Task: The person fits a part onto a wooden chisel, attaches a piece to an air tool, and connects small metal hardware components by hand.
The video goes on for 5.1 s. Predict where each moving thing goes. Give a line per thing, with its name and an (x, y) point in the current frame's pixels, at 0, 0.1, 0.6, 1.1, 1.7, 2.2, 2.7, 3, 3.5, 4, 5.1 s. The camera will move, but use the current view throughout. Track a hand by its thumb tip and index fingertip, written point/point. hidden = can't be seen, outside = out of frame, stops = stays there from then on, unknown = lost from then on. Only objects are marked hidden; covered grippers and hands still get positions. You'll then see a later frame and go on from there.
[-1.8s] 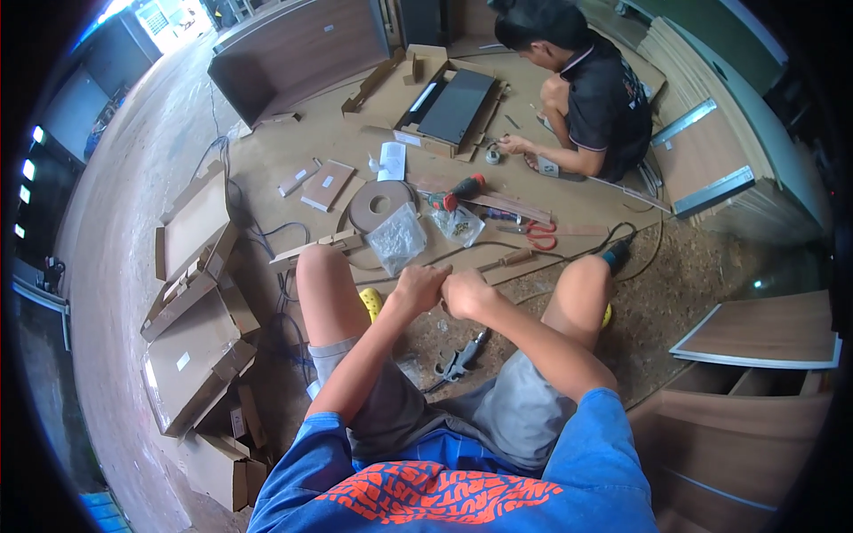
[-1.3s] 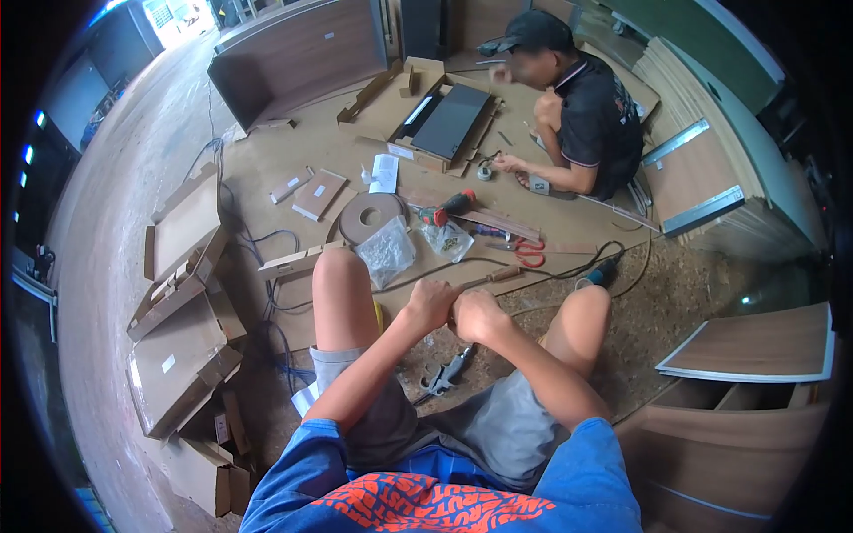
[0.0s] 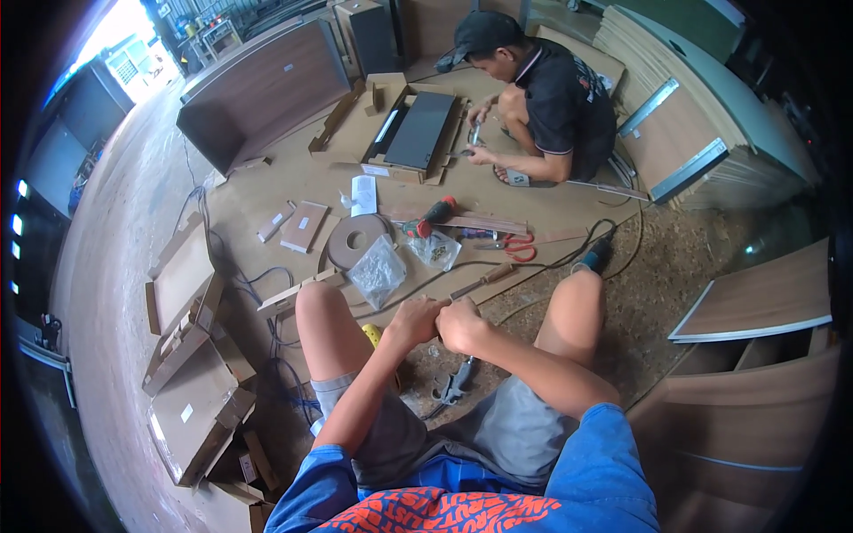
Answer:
left hand: (439, 323)/(444, 308) (440, 322)/(445, 308) (448, 329)/(452, 315) (456, 339)/(466, 320) (452, 339)/(463, 320) stops
right hand: (449, 335)/(452, 333) (449, 335)/(452, 332) (455, 343)/(459, 340) (467, 351)/(469, 348) (463, 349)/(467, 347) stops

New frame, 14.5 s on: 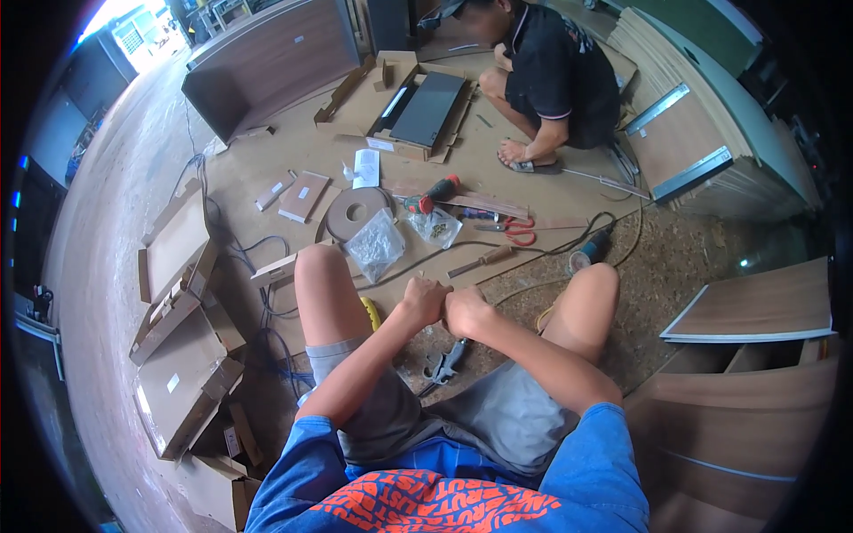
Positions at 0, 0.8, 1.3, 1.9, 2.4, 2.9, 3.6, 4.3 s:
left hand: (442, 307)/(442, 298) (434, 287)/(434, 280) (441, 275)/(442, 255) (355, 424)/(357, 416) (363, 425)/(359, 420) (357, 423)/(356, 425) (334, 424)/(342, 431) (344, 429)/(348, 437)
right hand: (448, 322)/(456, 318) (446, 305)/(448, 300) (448, 279)/(450, 272) (587, 315)/(586, 307) (601, 347)/(601, 340) (575, 323)/(575, 318) (559, 324)/(559, 324) (551, 330)/(554, 326)

